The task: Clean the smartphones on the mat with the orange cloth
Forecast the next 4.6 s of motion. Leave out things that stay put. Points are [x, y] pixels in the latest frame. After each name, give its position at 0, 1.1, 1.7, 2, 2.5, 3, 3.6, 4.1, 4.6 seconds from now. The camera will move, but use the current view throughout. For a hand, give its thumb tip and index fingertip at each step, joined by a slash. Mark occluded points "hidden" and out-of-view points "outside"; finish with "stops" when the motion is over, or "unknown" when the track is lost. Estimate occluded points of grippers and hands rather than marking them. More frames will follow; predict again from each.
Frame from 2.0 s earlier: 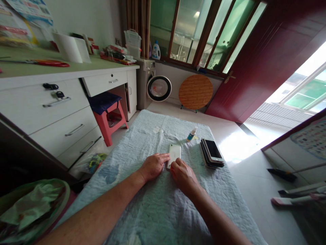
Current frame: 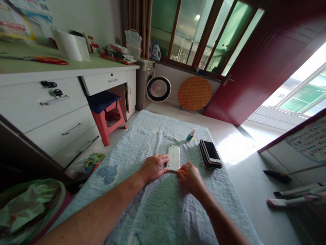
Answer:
orange cloth: [182, 171] hidden [168, 145] [180, 155] [177, 147] [173, 166] [172, 146] [174, 148] [175, 151]
left hand: [168, 171]/[171, 161] [171, 171]/[172, 162] [169, 171]/[171, 160] [170, 171]/[172, 161] [171, 171]/[172, 161] [171, 170]/[171, 161] [172, 171]/[172, 161] [171, 168]/[170, 154] [172, 170]/[170, 152]
right hand: [181, 171]/[180, 176] [179, 146]/[176, 147] [169, 144]/[167, 145] [176, 145]/[174, 146] [178, 145]/[176, 146] [176, 166]/[174, 171] [175, 146]/[172, 148] [170, 167]/[169, 172] [175, 153]/[173, 156]

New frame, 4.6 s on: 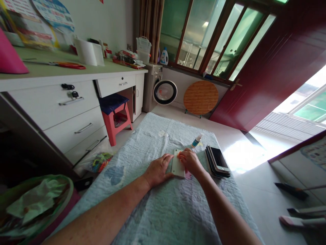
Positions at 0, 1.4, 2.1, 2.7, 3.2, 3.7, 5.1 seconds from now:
orange cloth: [181, 156] hidden [174, 154] [186, 160] [186, 176] [193, 185] [195, 169]
left hand: [177, 176]/[176, 157] [173, 175]/[174, 149] [176, 174]/[174, 150] [176, 176]/[176, 166] [173, 175]/[176, 165] [173, 175]/[176, 164] [188, 174]/[179, 164]
right hand: [181, 158]/[179, 161] [173, 165]/[171, 166] [177, 154]/[173, 157] [186, 160]/[184, 164] [187, 178]/[186, 184] [190, 177]/[185, 177] [195, 169]/[194, 171]

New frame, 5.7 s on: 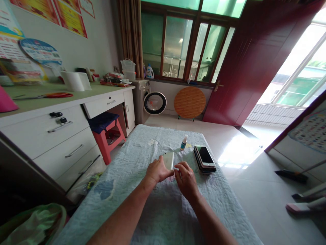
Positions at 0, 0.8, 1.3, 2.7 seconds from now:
white smartphone: [169, 161] [180, 159] [195, 153] [205, 154]
left hand: [173, 172]/[163, 160] [183, 174]/[181, 159] [180, 177]/[179, 162] [179, 176]/[178, 165]
right hand: [177, 169]/[173, 169] [180, 166]/[179, 158] [192, 160]/[196, 151] [205, 154]/[212, 153]

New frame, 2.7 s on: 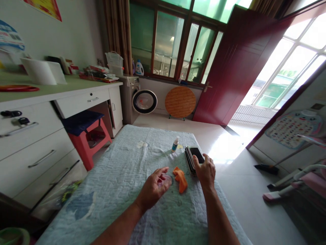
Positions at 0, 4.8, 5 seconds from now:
white smartphone: [197, 156] [114, 158] [115, 158]
stack of smartphones: [194, 161] [102, 165] [103, 166]
right hand: [196, 156]/[203, 154] [117, 158]/[119, 152] [115, 160]/[123, 149]

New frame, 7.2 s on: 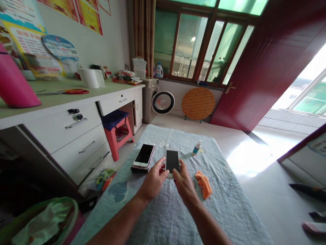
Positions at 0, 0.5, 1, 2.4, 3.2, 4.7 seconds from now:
white smartphone: [172, 162] [180, 166] [181, 169] [183, 170] stops
orange cloth: [204, 184] [204, 184] [204, 184] [185, 174] [188, 170] [175, 178]
left hand: [169, 170]/[167, 157] [185, 178]/[182, 168] [177, 180]/[179, 169] [190, 179]/[188, 169] [179, 170]/[174, 164] [180, 170]/[173, 164]
right hand: [174, 169]/[175, 158] [182, 173]/[183, 165] [182, 175]/[184, 175] [186, 168]/[183, 173] [191, 166]/[187, 166] [182, 171]/[181, 173]

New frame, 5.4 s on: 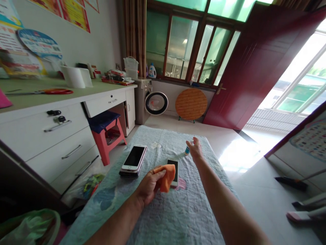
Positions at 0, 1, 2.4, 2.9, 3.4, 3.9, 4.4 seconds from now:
orange cloth: [166, 176] [165, 177] [168, 178] [172, 191] [174, 195] [173, 194] [172, 191]
small spray bottle: [188, 149] [194, 170] [186, 172] [178, 185] [182, 188] [180, 184] [178, 183]
clear bottle cap: hidden [194, 156] [188, 157] [181, 168] [192, 153] [189, 151] hidden
left hand: [168, 171]/[169, 168] [167, 171]/[168, 166] [168, 170]/[170, 167] [181, 191]/[181, 179] [185, 205]/[186, 189] [183, 200]/[184, 186] [181, 194]/[183, 182]
right hand: [187, 140]/[191, 138] [193, 152]/[191, 155] [189, 151]/[185, 155] [184, 163]/[179, 166] [190, 153]/[189, 151] [189, 157]/[189, 149] [188, 153]/[188, 145]

